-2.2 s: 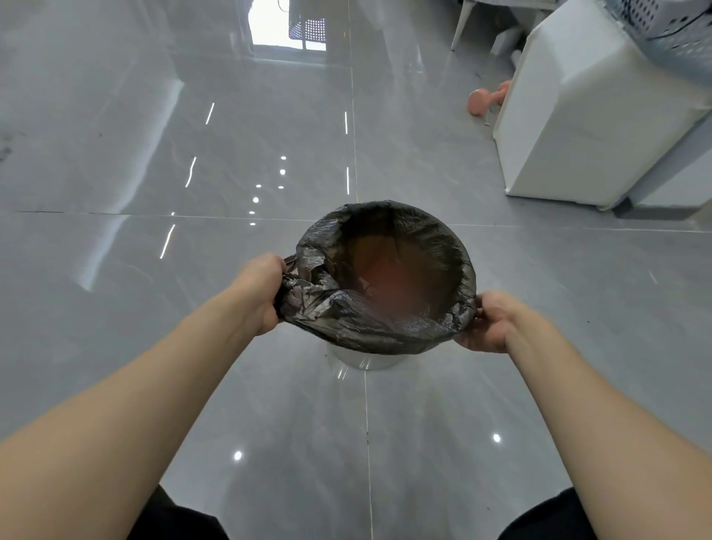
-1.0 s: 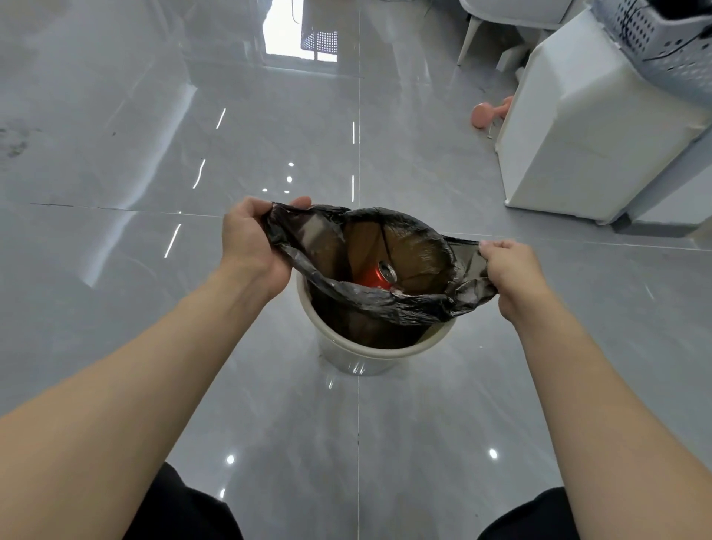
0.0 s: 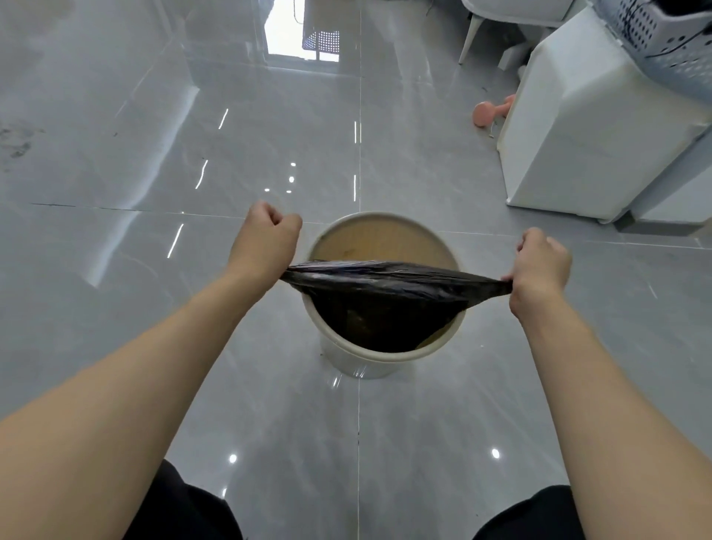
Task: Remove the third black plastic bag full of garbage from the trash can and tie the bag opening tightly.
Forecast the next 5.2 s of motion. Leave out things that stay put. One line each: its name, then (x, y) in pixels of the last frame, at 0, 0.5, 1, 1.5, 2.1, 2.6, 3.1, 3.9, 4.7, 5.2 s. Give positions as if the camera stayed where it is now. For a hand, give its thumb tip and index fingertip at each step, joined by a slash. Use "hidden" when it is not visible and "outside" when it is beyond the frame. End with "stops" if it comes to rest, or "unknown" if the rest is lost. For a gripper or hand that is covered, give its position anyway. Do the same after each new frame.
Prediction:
black plastic garbage bag: (387, 298) (387, 312) (377, 248) (139, 146) (185, 356) (196, 345) (160, 361) (175, 318) (191, 341) (177, 349)
left hand: (292, 217)/(287, 225) (325, 305)/(297, 301) (296, 170)/(321, 173) outside/(19, 33) (120, 384)/(130, 398) (187, 438)/(184, 375) (70, 384)/(75, 376) (136, 352)/(130, 366) (148, 377)/(147, 386) (120, 375)/(107, 389)
right hand: (526, 242)/(525, 253) (435, 290)/(461, 311) (460, 182)/(442, 190) (236, 7)/(198, 31) (236, 316)/(237, 325) (248, 326)/(250, 328) (197, 344)/(225, 358) (241, 240)/(216, 244) (202, 274)/(184, 275) (153, 346)/(132, 354)

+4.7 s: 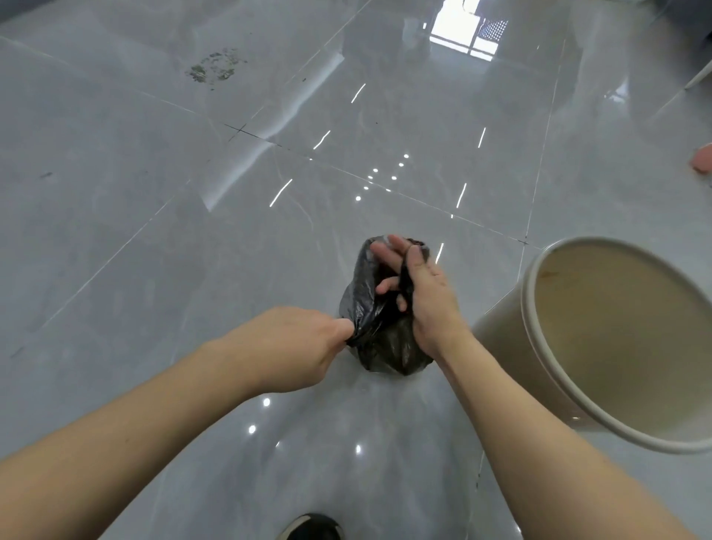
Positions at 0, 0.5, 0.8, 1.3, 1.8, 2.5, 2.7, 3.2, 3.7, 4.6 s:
black plastic garbage bag: (384, 313) (371, 317) (363, 314) (348, 321) (359, 332) (347, 317) (353, 308) (357, 315) (358, 350) (362, 329)
left hand: (340, 335)/(332, 343) (312, 321)/(297, 331) (307, 294)/(295, 305) (338, 224)/(332, 237) (327, 239)/(337, 251) (319, 249)/(329, 262) (313, 242)/(324, 256) (303, 225)/(322, 231) (339, 273)/(349, 283) (339, 295)/(336, 299)
right hand: (413, 246)/(389, 240) (348, 304)/(326, 304) (330, 342)/(354, 337) (351, 314)/(343, 321) (338, 345)/(343, 345) (366, 291)/(400, 294) (370, 289)/(401, 293) (361, 299)/(370, 296) (382, 315)/(373, 296) (395, 298)/(418, 305)

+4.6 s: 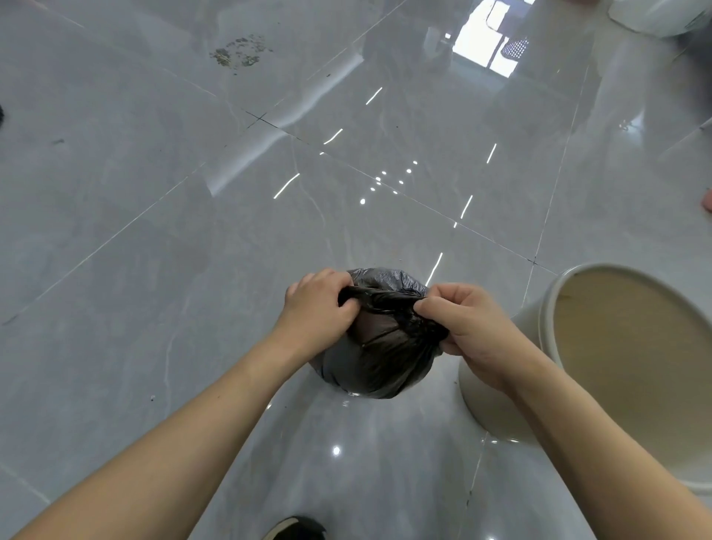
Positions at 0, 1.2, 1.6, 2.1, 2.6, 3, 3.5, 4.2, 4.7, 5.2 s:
black plastic garbage bag: (376, 334) (385, 348) (381, 348) (375, 347) (372, 347) (377, 347) (389, 320) (386, 321) (366, 347) (363, 348)
left hand: (353, 296)/(350, 300) (388, 332)/(391, 305) (362, 315)/(343, 326) (307, 340)/(326, 333) (338, 328)/(335, 331) (339, 324)/(325, 338) (331, 337)/(318, 346) (338, 332)/(331, 342) (336, 300)/(337, 310) (356, 276)/(365, 284)
right hand: (414, 306)/(440, 316) (435, 313)/(409, 298) (455, 292)/(428, 282) (456, 327)/(439, 326) (391, 326)/(413, 342) (404, 318)/(442, 326) (441, 287)/(458, 317) (382, 307)/(388, 331) (380, 347)/(389, 347) (389, 329)/(404, 342)

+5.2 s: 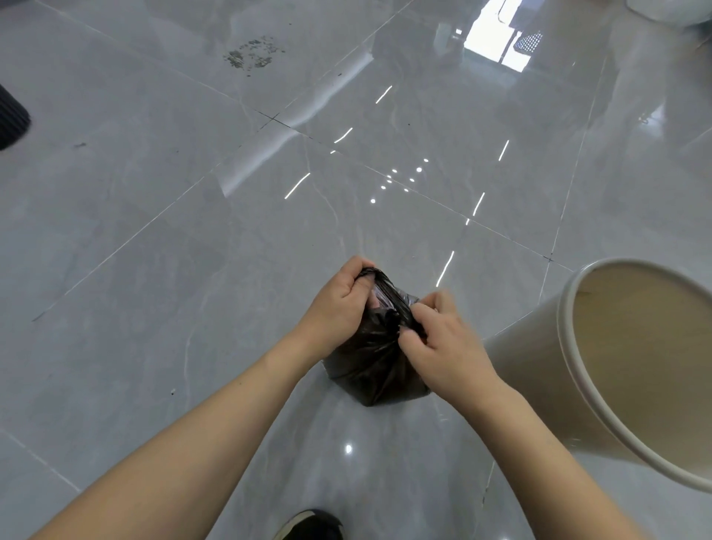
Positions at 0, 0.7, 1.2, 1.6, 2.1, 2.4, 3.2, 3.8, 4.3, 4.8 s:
black plastic garbage bag: (378, 343) (386, 362) (392, 368) (389, 364) (388, 360) (390, 357) stops
left hand: (371, 272)/(380, 280) (382, 313)/(374, 281) (372, 324)/(368, 319) (365, 319)/(362, 314) (366, 313)/(362, 311) (368, 312)/(364, 311) (363, 312)/(365, 309) (341, 331)/(340, 305) (388, 366)/(376, 349) (376, 349)/(371, 361)
right hand: (404, 325)/(419, 337) (418, 337)/(415, 338) (408, 335)/(423, 339) (402, 331)/(396, 330) (416, 319)/(412, 331) (417, 319)/(409, 325) (434, 341)/(409, 326) (425, 342)/(403, 321) (422, 336)/(405, 321) (419, 328)/(410, 316)

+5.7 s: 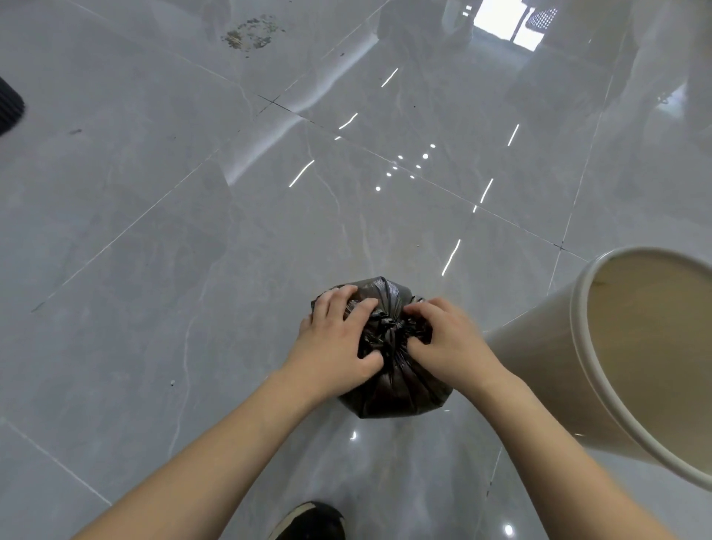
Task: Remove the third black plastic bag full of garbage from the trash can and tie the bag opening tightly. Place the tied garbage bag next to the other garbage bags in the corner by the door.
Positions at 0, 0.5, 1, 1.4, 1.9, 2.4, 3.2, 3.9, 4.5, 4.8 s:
black plastic garbage bag: (387, 349) (408, 304) hidden hidden hidden hidden hidden hidden hidden hidden
left hand: (377, 351)/(373, 297) (383, 276)/(393, 271) unknown
right hand: (412, 338)/(403, 313) (444, 282)/(432, 274) unknown

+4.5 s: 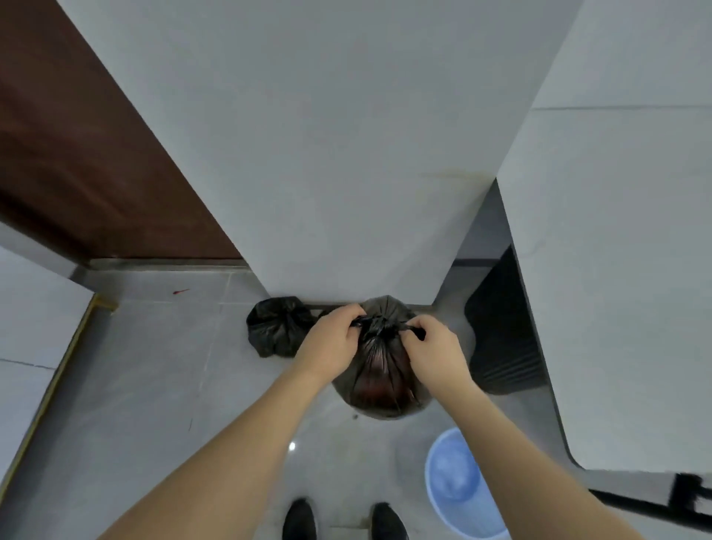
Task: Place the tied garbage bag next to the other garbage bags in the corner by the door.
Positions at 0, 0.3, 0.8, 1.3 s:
black plastic garbage bag: (383, 361) (381, 351) (384, 337) (381, 337)
left hand: (355, 326)/(367, 321) (368, 330)/(376, 325) (376, 317)/(383, 313) (373, 318)/(378, 312)

